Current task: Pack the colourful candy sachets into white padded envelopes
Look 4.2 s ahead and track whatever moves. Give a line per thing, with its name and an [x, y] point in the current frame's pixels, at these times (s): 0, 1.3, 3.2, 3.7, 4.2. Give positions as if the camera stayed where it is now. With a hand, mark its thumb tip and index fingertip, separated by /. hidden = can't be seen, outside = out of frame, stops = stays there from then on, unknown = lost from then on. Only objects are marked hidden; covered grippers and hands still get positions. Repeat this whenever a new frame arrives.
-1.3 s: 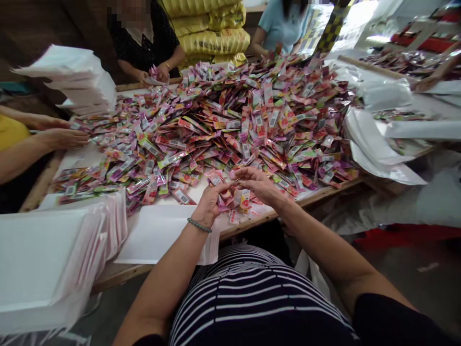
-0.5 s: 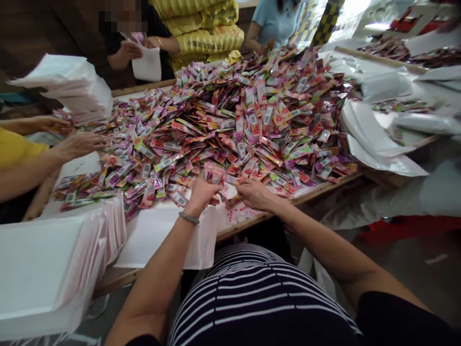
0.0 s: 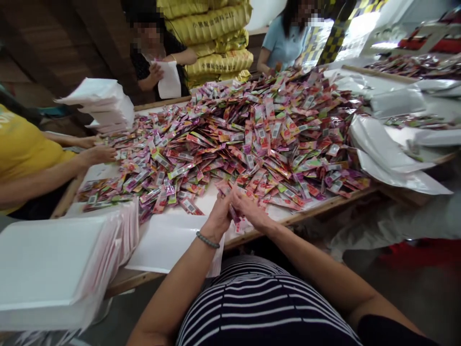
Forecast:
white padded envelope: [173, 244] [180, 238] [200, 229] [215, 181] [212, 190]
bunch of colourful candy sachets: [233, 202] [215, 233] [188, 222] [207, 172] [209, 194]
left hand: [238, 186]/[235, 190] [210, 256]/[211, 223] [192, 224]/[183, 188] [202, 209]/[159, 182] [216, 219]/[212, 194]

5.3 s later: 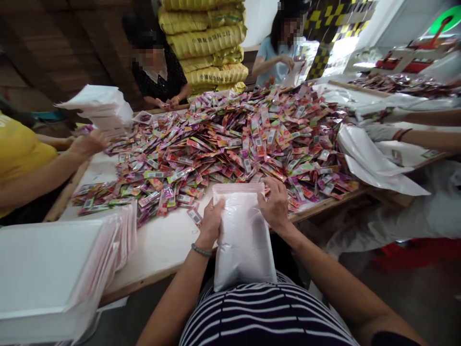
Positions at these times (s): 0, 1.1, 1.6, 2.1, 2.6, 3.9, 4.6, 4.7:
white padded envelope: [242, 236] [252, 229] [253, 236] [254, 234] [251, 241] [258, 204] [396, 36] [396, 45]
left hand: [227, 197]/[226, 194] [235, 203]/[230, 194] [223, 212]/[230, 206] [219, 221]/[232, 212] [208, 224]/[210, 223] unknown
right hand: [256, 190]/[256, 183] [250, 202]/[245, 196] [262, 206]/[255, 205] [266, 207]/[257, 208] [222, 240]/[230, 236] [251, 221]/[242, 200] [385, 75]/[343, 96] [323, 113]/[306, 122]

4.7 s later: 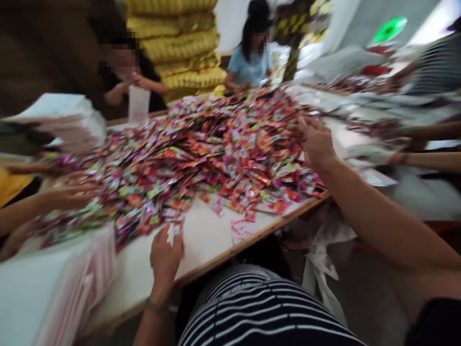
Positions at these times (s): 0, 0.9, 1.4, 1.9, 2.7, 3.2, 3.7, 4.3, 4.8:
bunch of colourful candy sachets: hidden [173, 214] [189, 252] [194, 253] [194, 262] [202, 258] [201, 261] [192, 265] [199, 258]
left hand: [178, 233]/[171, 226] [178, 227]/[177, 217] [181, 263]/[177, 241] [182, 260]/[189, 241] [184, 267]/[187, 238] [191, 266]/[200, 254] [188, 268]/[201, 255] [171, 274]/[187, 259] [187, 265]/[200, 254]
right hand: [292, 124]/[279, 132] [206, 197]/[200, 192] [213, 216]/[208, 207] [207, 214]/[207, 212] [193, 249]/[186, 255] [188, 216]/[179, 217] [198, 217]/[194, 214] [189, 218]/[186, 216] [179, 233]/[179, 230]

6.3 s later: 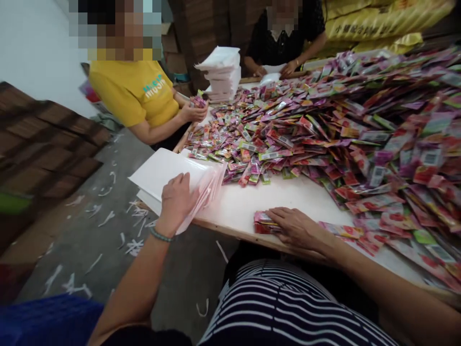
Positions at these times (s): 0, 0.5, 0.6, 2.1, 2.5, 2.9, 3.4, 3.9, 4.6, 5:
white padded envelope: [169, 178] [210, 171] [227, 173] [259, 195] [286, 162] [264, 186] [292, 183] [270, 223] [276, 222] [276, 222]
bunch of colourful candy sachets: [267, 223] [285, 206] [299, 203] [301, 204] [315, 165] [294, 179] [277, 190] hidden hidden hidden
bunch of colourful candy sachets: hidden hidden hidden hidden hidden hidden hidden hidden [308, 191] [319, 190]
left hand: [198, 190]/[196, 180] [224, 186]/[225, 188] [244, 194]/[244, 197] [303, 196]/[297, 187] [275, 158]/[261, 148] [259, 166]/[253, 161] [276, 179]/[281, 170] [310, 247]/[321, 244] [306, 185]/[299, 184] [318, 183]/[316, 178]
right hand: [280, 233]/[264, 217] [288, 216]/[282, 205] [299, 210]/[294, 203] [293, 207]/[289, 203] [338, 179]/[322, 160] [295, 174]/[286, 176] [371, 174]/[363, 162] [314, 191]/[310, 179] [324, 193]/[316, 190] [359, 195]/[357, 196]

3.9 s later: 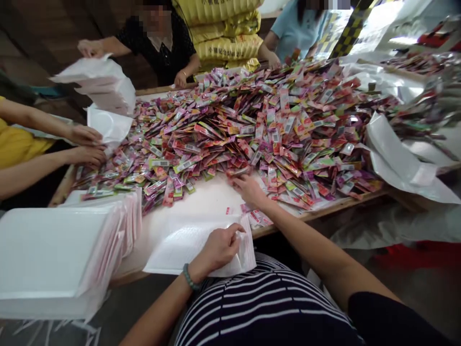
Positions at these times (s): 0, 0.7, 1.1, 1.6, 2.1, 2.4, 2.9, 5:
bunch of colourful candy sachets: hidden [228, 191] [233, 188] [229, 183] [217, 192] [223, 187] [224, 189] [214, 193]
left hand: [239, 243]/[246, 234] [224, 187]/[220, 188] [230, 183]/[228, 179] [229, 191]/[224, 183] [223, 191]/[219, 192] [228, 188]/[225, 198] [222, 183]/[225, 193] [226, 185]/[223, 189]
right hand: [231, 190]/[225, 181] [237, 189]/[232, 188] [256, 181]/[256, 182] [258, 185]/[253, 186] [250, 195]/[255, 198] [226, 180]/[231, 187] [225, 183]/[225, 187] unknown

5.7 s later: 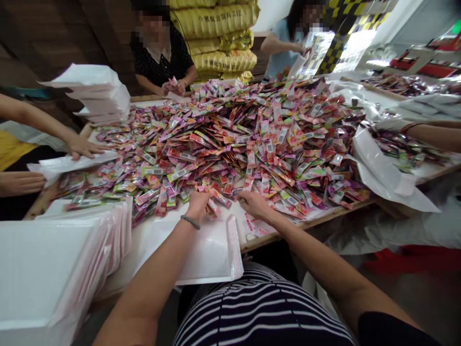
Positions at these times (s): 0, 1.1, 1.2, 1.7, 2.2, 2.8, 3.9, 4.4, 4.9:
white padded envelope: [191, 252] [191, 252] [191, 252] [191, 252] [191, 252] [195, 250] [174, 267] [196, 221] [215, 206]
bunch of colourful candy sachets: [211, 203] [207, 214] [206, 215] [208, 212] [215, 207] [249, 203] hidden [180, 197] [203, 212]
left hand: [217, 193]/[210, 192] [211, 205]/[204, 207] [210, 205]/[203, 208] [210, 205]/[204, 206] [214, 191]/[213, 197] [243, 224]/[237, 213] [219, 246]/[229, 224] [192, 198]/[173, 175] [180, 218]/[169, 205]
right hand: [243, 203]/[236, 201] [231, 178]/[227, 175] [226, 179]/[224, 178] [221, 200]/[219, 197] [212, 192]/[207, 201] [242, 214]/[241, 196] unknown

